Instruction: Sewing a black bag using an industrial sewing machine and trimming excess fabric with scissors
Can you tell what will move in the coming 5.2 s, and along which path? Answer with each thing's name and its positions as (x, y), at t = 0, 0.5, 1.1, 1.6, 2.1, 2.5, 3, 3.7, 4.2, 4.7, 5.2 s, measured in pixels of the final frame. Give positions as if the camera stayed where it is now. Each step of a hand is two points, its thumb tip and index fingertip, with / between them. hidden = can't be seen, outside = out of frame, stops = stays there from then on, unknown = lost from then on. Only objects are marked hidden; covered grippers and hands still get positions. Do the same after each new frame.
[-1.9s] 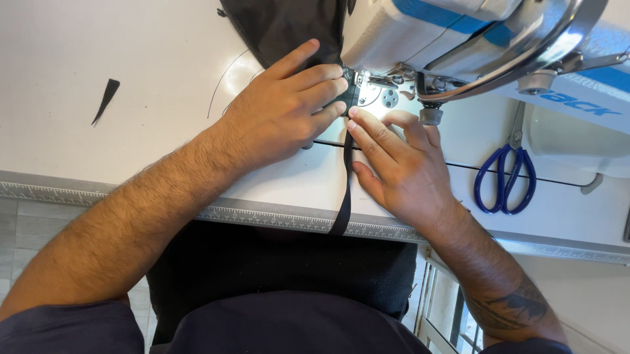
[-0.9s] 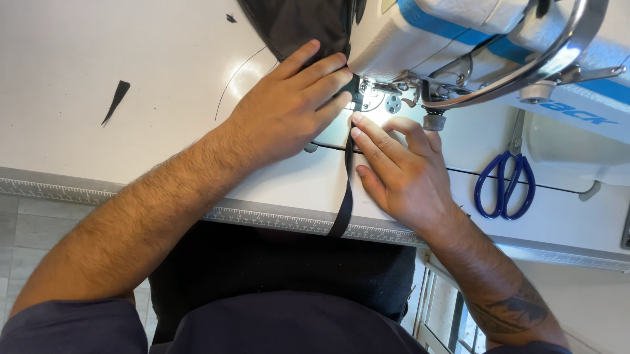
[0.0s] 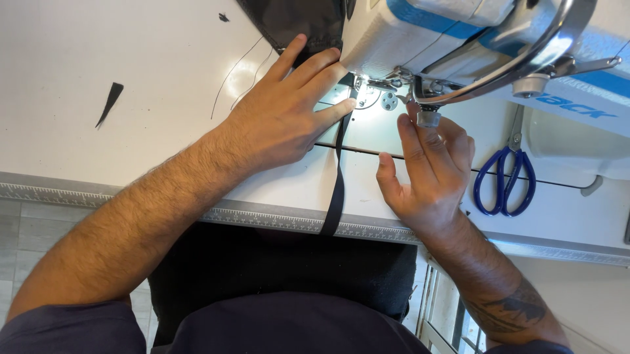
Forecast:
black zippered bag: (293, 17) (297, 22) outside outside outside outside (233, 26) (221, 37) (212, 92) stops
blue-handled scissors: (509, 164) (509, 164) (509, 164) (509, 164) (509, 164) (507, 169) (511, 163) (357, 211) (381, 252) (348, 271) (295, 271)
long black fabric strip: (339, 185) (338, 190) (342, 182) (343, 185) (281, 193) (226, 211) (241, 239) (263, 234) (261, 241) (244, 236) (211, 244)
left hand: (324, 120)/(351, 99) (319, 129)/(347, 105) (363, 99)/outside (351, 100)/outside (277, 98)/(292, 2) (234, 89)/(280, 48) (265, 156)/(291, 118) (295, 165)/(305, 104) (270, 191)/(247, 147) (260, 230)/(232, 210) (223, 238)/(195, 222)
right hand: (385, 150)/(402, 118) (445, 224)/(456, 185) unknown

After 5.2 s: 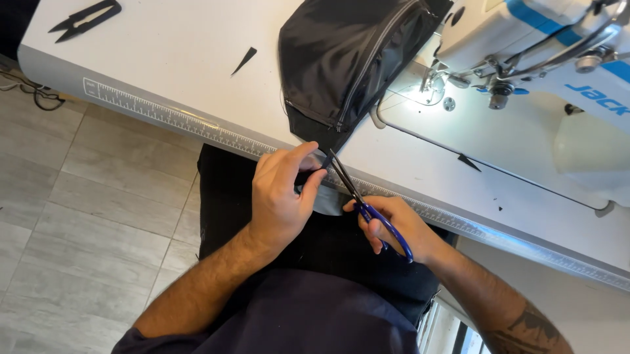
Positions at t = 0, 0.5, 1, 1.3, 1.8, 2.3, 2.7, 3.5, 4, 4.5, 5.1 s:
black zippered bag: (349, 57) (349, 57) (349, 57) (349, 57) (349, 57) (376, 50) (329, 37) (305, 29) (309, 99) (311, 84) (311, 84)
blue-handled scissors: (368, 210) (351, 203) (353, 209) (470, 207) (524, 179) stops
long black fabric strip: (315, 169) (301, 167) (297, 164) (287, 170) (335, 223) (388, 251) (386, 258) (388, 263) (393, 258) (369, 270) (172, 169)
left hand: (325, 166)/(315, 145) (310, 167)/(302, 148) (300, 163)/(295, 149) (285, 169)/(278, 160) (358, 223)/(352, 215) (387, 88)/(373, 51) outside/(309, 0) outside (327, 32)/(316, 57) (305, 186)/(301, 158) (203, 162)/(199, 153)
right hand: (367, 224)/(355, 228) (339, 206)/(343, 221) (335, 219)/(340, 221) (441, 219)/(476, 184) (417, 233)/(421, 208) (374, 254)/(374, 258) (374, 261)/(373, 265) (377, 269)/(375, 271) (392, 269)/(376, 271) (368, 275)/(362, 268) (515, 208)/(552, 195)

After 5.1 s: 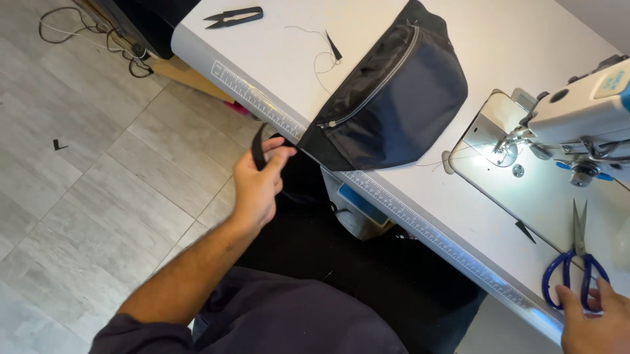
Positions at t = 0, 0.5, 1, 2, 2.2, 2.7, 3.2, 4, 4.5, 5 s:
black zippered bag: (396, 100) (396, 100) (396, 100) (396, 100) (396, 100) (396, 100) (396, 100) (400, 143) (368, 99) (368, 99)
blue-handled scissors: (578, 261) (581, 282) (349, 268) (428, 291) (560, 261) (598, 268) stops
long black fabric strip: (259, 149) (300, 161) (264, 175) (327, 234) (394, 250) (469, 252) (495, 270) (480, 257) (485, 253) (477, 250)
left hand: (287, 151)/(285, 143) (322, 177)/(317, 171) (290, 184)/(297, 192) (335, 253)/(328, 235) (388, 267)/(368, 271) (447, 250)/(437, 257) (483, 155)/(469, 92) (406, 106)/(416, 98) (471, 178)/(491, 155) (480, 177)/(461, 163)
right hand: (561, 284)/(604, 282) (581, 312)/(584, 278) (343, 302)/(342, 253) (407, 297)/(432, 256) (546, 273)/(585, 259) (460, 252)/(472, 252) (527, 255)/(534, 249) (485, 247)/(499, 242) (500, 236)/(510, 233) (491, 235)/(498, 230)

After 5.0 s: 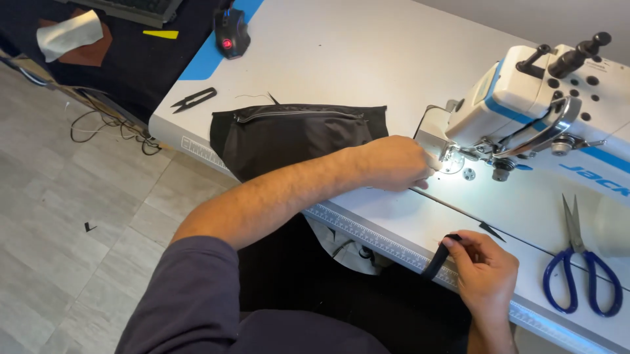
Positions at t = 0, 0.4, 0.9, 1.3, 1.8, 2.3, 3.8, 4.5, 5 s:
black zippered bag: (295, 138) (295, 138) (295, 138) (318, 164) (344, 184) (353, 182) (353, 175) (336, 184) (326, 187)
long black fabric strip: (438, 259) (435, 261) (444, 255) (429, 242) (419, 220) (416, 214) (409, 212) (404, 211) (400, 213)
left hand: (426, 188)/(407, 178) (409, 126)/(404, 118) (385, 103)/(354, 93) (372, 141)/(370, 127) (400, 154)/(398, 138) (402, 151)/(404, 138) (410, 147)/(424, 131) (404, 156)/(409, 141) (387, 189)/(407, 174)
right hand: (447, 242)/(453, 235) (442, 241)/(448, 237) (447, 239)/(464, 243) (433, 232)/(435, 225) (422, 193)/(427, 184) (419, 199)/(426, 185) (426, 197)/(426, 179) (424, 197)/(425, 177) (420, 197)/(420, 176)

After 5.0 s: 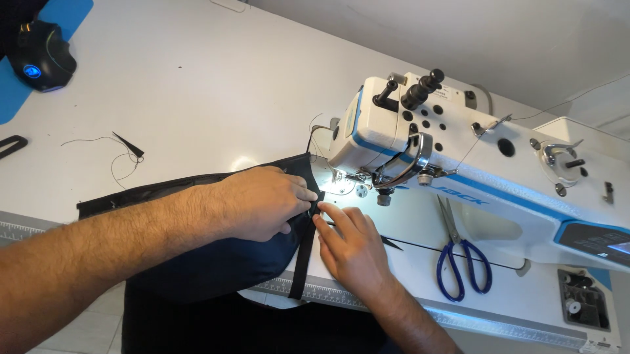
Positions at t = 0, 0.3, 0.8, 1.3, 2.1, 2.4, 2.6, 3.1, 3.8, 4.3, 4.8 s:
black zippered bag: (212, 251) (212, 248) (212, 243) (223, 239) (249, 234) (250, 233) (253, 230) (257, 230) (256, 228) (268, 221) (248, 218)
long black fabric strip: (304, 256) (305, 249) (299, 252) (303, 249) (322, 257) (326, 259) (328, 256) (329, 256) (330, 256) (334, 255) (321, 267)
left hand: (287, 230)/(306, 207) (287, 222)/(300, 205) (285, 220)/(308, 204) (289, 193)/(304, 172) (313, 170)/(306, 158) (313, 158)/(305, 151) (314, 156)/(305, 149) (315, 155)/(307, 151) (313, 150)/(306, 148) (275, 269)/(300, 210) (265, 282)/(286, 267)
right hand: (321, 234)/(316, 214) (321, 228)/(318, 210) (320, 233)/(309, 213) (318, 235)/(308, 211) (330, 236)/(326, 211) (329, 229)/(326, 200) (330, 227)/(327, 197) (331, 224)/(329, 195) (332, 222)/(330, 196) (335, 292)/(334, 280) (306, 312)/(311, 291)

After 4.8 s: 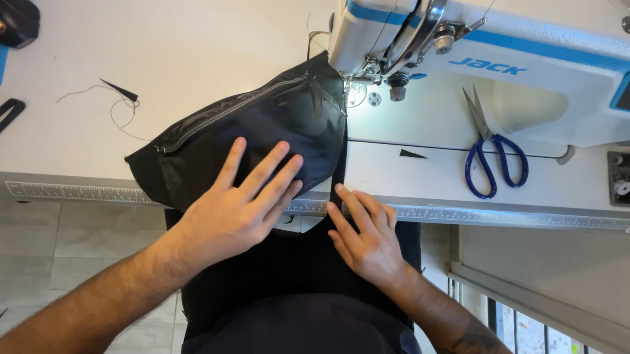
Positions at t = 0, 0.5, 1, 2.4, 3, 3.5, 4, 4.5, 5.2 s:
black zippered bag: (251, 138) (254, 135) (252, 140) (248, 144) (250, 130) (252, 124) (253, 121) (259, 137) (272, 145)
long black fabric strip: (339, 182) (338, 181) (337, 174) (333, 179) (331, 168) (332, 166) (332, 161) (332, 161) (345, 164)
left hand: (282, 198)/(300, 182) (317, 193)/(330, 164) (323, 196)/(334, 162) (320, 177)/(335, 136) (315, 169)/(339, 121) (319, 170)/(339, 123) (317, 163)/(336, 123) (298, 123)/(301, 67) (315, 161)/(324, 132)
right hand: (330, 226)/(331, 205) (326, 226)/(332, 204) (325, 218)/(333, 198) (358, 160)/(344, 137) (471, 167)/(482, 146) unknown

